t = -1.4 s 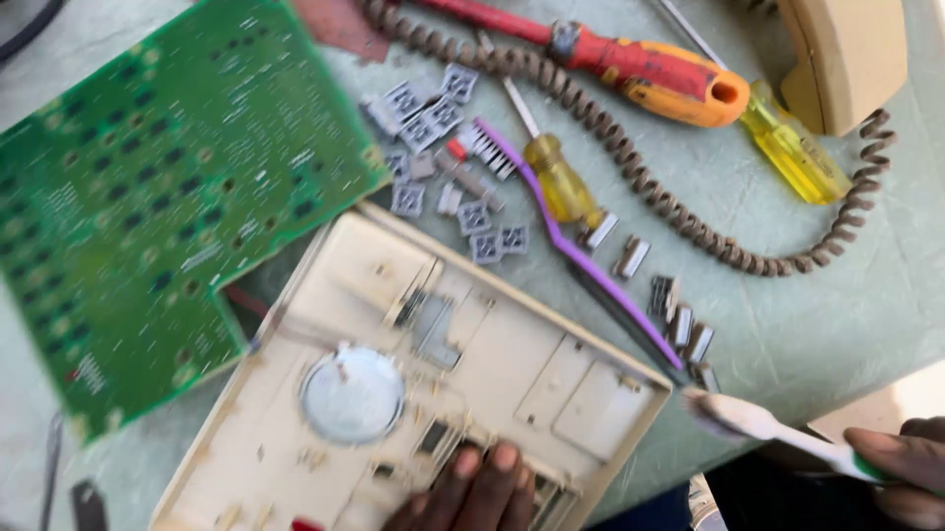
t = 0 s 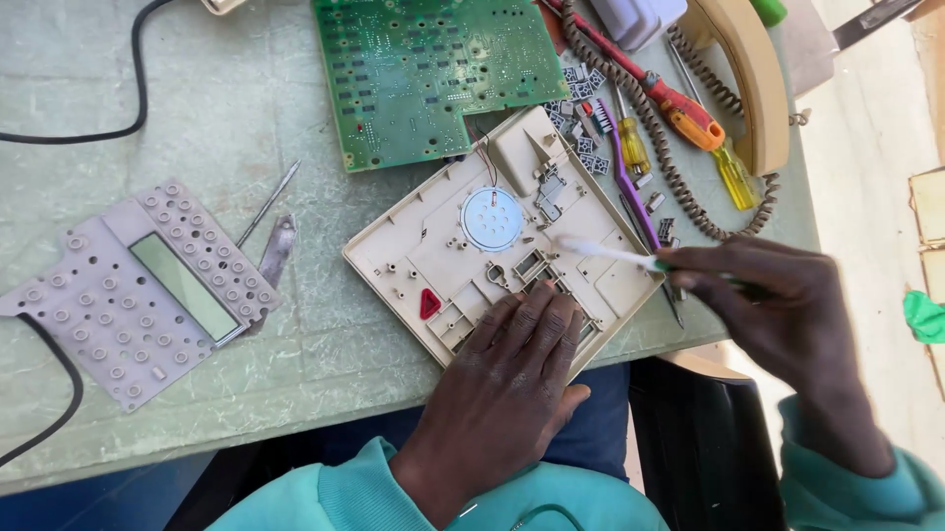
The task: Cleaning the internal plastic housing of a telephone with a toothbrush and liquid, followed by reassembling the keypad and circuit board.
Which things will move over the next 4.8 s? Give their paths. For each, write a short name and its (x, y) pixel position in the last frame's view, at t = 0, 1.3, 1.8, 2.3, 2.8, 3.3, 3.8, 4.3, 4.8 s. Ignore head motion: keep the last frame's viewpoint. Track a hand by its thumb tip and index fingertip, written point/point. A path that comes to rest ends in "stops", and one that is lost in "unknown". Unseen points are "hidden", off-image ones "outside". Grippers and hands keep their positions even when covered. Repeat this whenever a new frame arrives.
white and green toothbrush: (650, 263) (545, 263) (537, 233) (531, 223) (520, 232) (493, 237) (485, 240) (512, 246) (538, 264)
beige telephone housing with speaker: (502, 251) (507, 249) (498, 248) (504, 246) (520, 265) (526, 268) (549, 267) (558, 274) (555, 275)
left hand: (589, 389)/(578, 308) (591, 387)/(575, 297) (589, 385)/(574, 299) (595, 382)/(576, 313) (445, 259)/(397, 197) (463, 276)/(393, 201) (461, 274)/(404, 200) (468, 281)/(409, 198) (459, 278)/(406, 201)
right hand: (676, 287)/(668, 254) (571, 284)/(558, 261) (561, 247)/(550, 233) (550, 262)/(536, 207) (526, 266)/(521, 235) (501, 275)/(486, 251) (509, 273)/(484, 243) (530, 273)/(504, 245) (545, 283)/(521, 248)

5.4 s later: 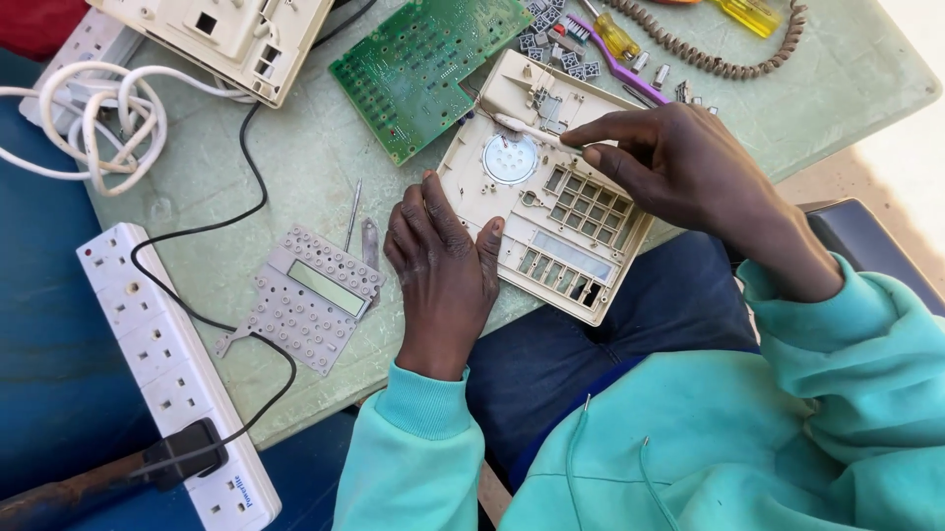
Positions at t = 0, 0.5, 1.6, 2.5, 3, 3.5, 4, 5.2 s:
white and green toothbrush: (564, 143) (588, 143) (569, 124) (544, 111) (611, 143) (598, 158) (623, 130) (598, 225)
green circuit board: (424, 66) (425, 45) (389, 138) (393, 127) (395, 124) (404, 123) (411, 116) (419, 128)
left hand: (497, 218)/(431, 181) (365, 67)/(364, 133) (385, 240)/(433, 265) (389, 228)/(435, 259) (391, 222)/(434, 257) (395, 221)/(437, 254) (368, 179)/(391, 235) (347, 234)/(374, 215)
right hand: (587, 154)/(562, 141) (613, 157)/(585, 141) (600, 136)/(582, 120) (577, 113)/(554, 102) (654, 144)/(630, 136) (635, 163)/(609, 157) (662, 139)/(643, 127) (638, 242)/(617, 213)

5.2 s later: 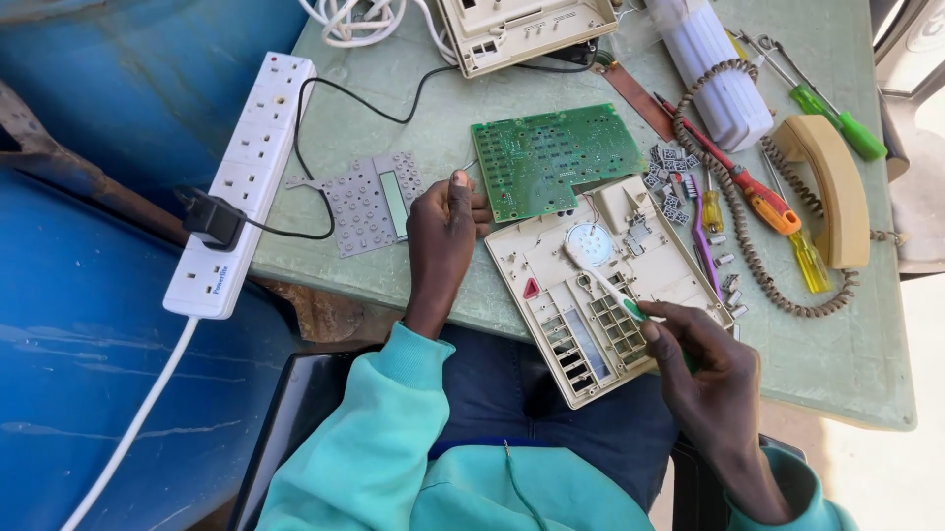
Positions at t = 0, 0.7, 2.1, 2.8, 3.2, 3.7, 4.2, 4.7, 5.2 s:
white and green toothbrush: (626, 302) (525, 296) (536, 301) (608, 318) (535, 304) (577, 295) (585, 275) (580, 254) (581, 273)
green circuit board: (552, 159) (528, 166) stops
left hand: (462, 175)/(479, 185) (547, 329)/(475, 223) (553, 339)/(473, 230) stops
right hand: (645, 333)/(644, 305) (545, 325)/(531, 303) (559, 330)/(549, 307) (631, 338)/(627, 327) (541, 329)/(540, 315) (590, 320)/(592, 303) (606, 278)/(599, 274) (617, 244)/(591, 239) (615, 265)/(590, 261)

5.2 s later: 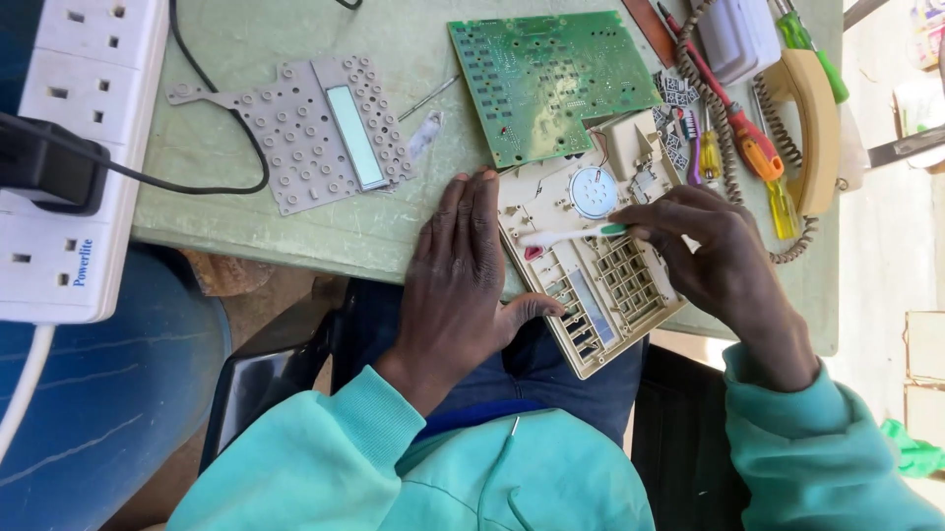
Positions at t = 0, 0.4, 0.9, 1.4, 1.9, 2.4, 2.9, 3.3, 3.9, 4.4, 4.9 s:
white and green toothbrush: (605, 230) (605, 236) (646, 303) (597, 317) (565, 312) (597, 376) (594, 365) (707, 380) (643, 252) (628, 235) (628, 242)
beige telephone housing with speaker: (605, 243) (607, 237) (612, 225) (629, 219) (628, 222) (629, 223) (621, 227) (627, 228) (624, 216) (610, 207) (606, 197)
left hand: (571, 310)/(491, 179) (572, 308)/(493, 179) (574, 307)/(501, 176) (545, 259)/(515, 183) (541, 257)/(518, 183) (528, 251)/(515, 183) (535, 258)/(514, 184) (547, 269)/(516, 188) (566, 280)/(520, 183) (568, 273)/(513, 179) (568, 266)/(512, 176)
right hand: (647, 222)/(617, 216) (637, 237)/(614, 219) (694, 292)/(653, 280) (654, 364)/(618, 315) (619, 394)/(583, 314) (656, 457)/(615, 373) (630, 453)/(609, 362) (745, 413)/(708, 383) (680, 255)/(663, 242) (655, 236)/(638, 208) (662, 239)/(644, 222)

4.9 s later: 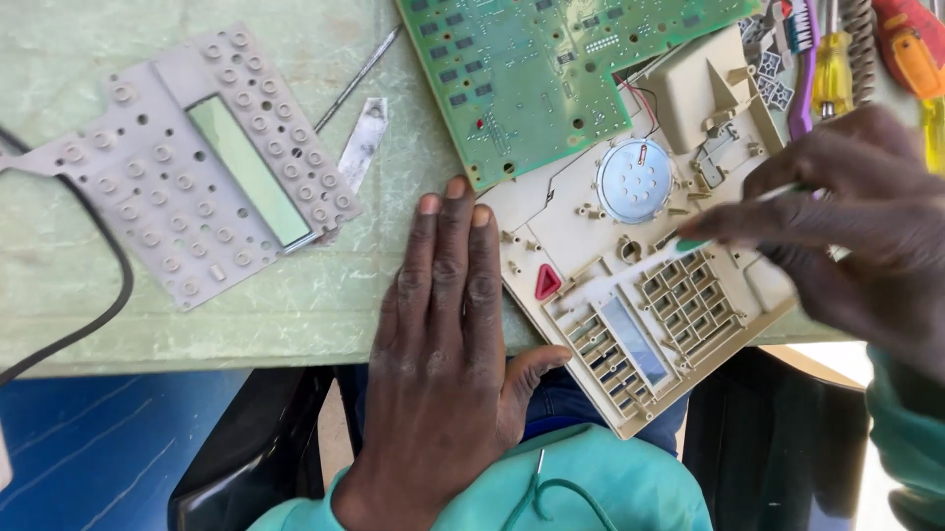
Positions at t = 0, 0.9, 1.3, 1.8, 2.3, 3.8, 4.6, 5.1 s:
white and green toothbrush: (682, 246) (779, 342) (799, 362) (776, 345) (716, 302) (676, 375) (771, 351) (768, 371)
beige telephone housing with speaker: (644, 239) (647, 217) (644, 213) (647, 215) (650, 217) (637, 242) (624, 254) (628, 249)
left hand: (584, 351)/(487, 213) (583, 336)/(485, 214) (575, 332)/(484, 211) unknown

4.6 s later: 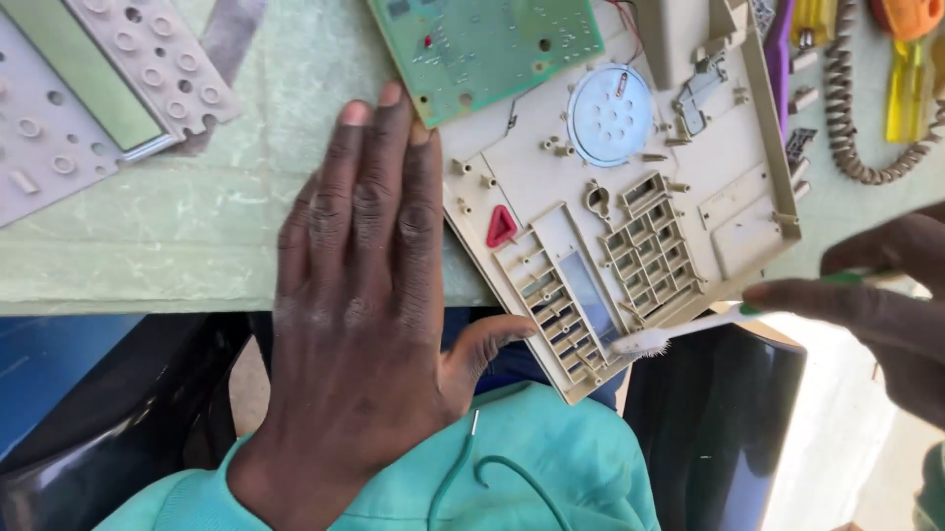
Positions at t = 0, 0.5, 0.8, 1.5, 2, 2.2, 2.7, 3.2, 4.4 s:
white and green toothbrush: (743, 311) (739, 333) (733, 329) (766, 310) (772, 314) (834, 315) (754, 311) (764, 328) (732, 327)
beige telephone housing with speaker: (613, 184) (619, 177) (624, 176) (625, 180) (637, 182) stops
right hand: (845, 292)/(761, 290) (820, 309)/(763, 313) (788, 313)/(754, 308) (856, 289)/(792, 291) (831, 278)/(793, 292) (899, 284)/(849, 294) (828, 300)/(786, 302) (820, 310)/(786, 314) (776, 312)/(741, 310)

